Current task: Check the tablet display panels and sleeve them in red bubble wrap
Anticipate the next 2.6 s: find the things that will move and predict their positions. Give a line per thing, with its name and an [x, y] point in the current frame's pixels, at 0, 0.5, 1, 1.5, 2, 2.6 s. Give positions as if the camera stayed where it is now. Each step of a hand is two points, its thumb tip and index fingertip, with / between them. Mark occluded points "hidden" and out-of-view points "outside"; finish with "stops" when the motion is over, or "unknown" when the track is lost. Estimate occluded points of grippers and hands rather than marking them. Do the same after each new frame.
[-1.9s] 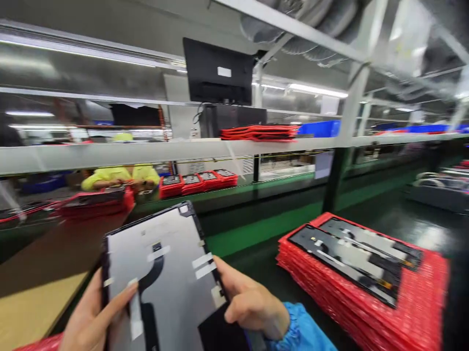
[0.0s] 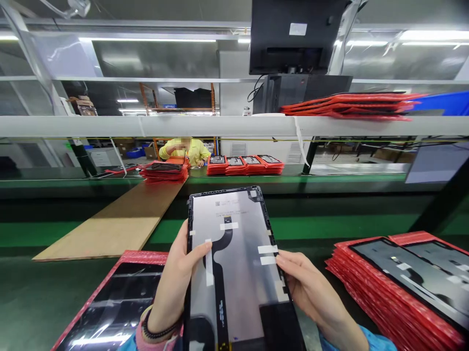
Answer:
black tablet display panel: [236, 271] [235, 264] [249, 258] [259, 249] [252, 248] [219, 233]
left hand: [214, 235]/[202, 211] [205, 237]/[198, 216] [226, 269]/[262, 261] [247, 293]/[252, 294] [194, 228]/[196, 230] [158, 230]/[168, 228]
right hand: [272, 255]/[261, 261] [277, 245]/[262, 249] [308, 262]/[276, 241] [314, 290]/[279, 245] [315, 263]/[278, 247] [275, 342]/[250, 254]

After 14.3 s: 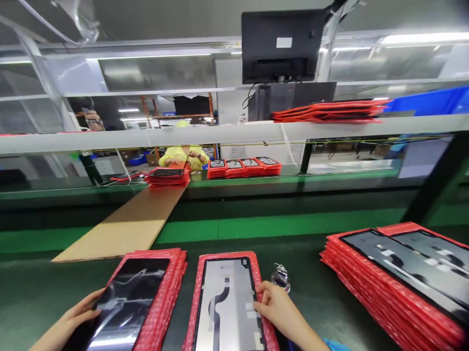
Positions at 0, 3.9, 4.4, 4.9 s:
black tablet display panel: hidden [243, 250] [256, 243] [247, 239]

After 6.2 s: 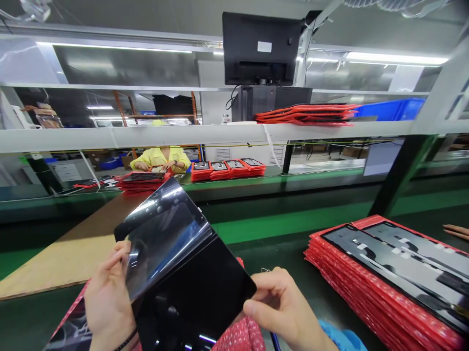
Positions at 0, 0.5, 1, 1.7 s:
black tablet display panel: [180, 273] [183, 278] [195, 280] [206, 282]
left hand: [122, 256]/[118, 256] [128, 255]/[123, 261] [138, 263]/[148, 271] [147, 268]/[163, 277]
right hand: [239, 314]/[239, 327] [243, 311]/[269, 327] [241, 295]/[231, 299] [229, 319]/[240, 244]

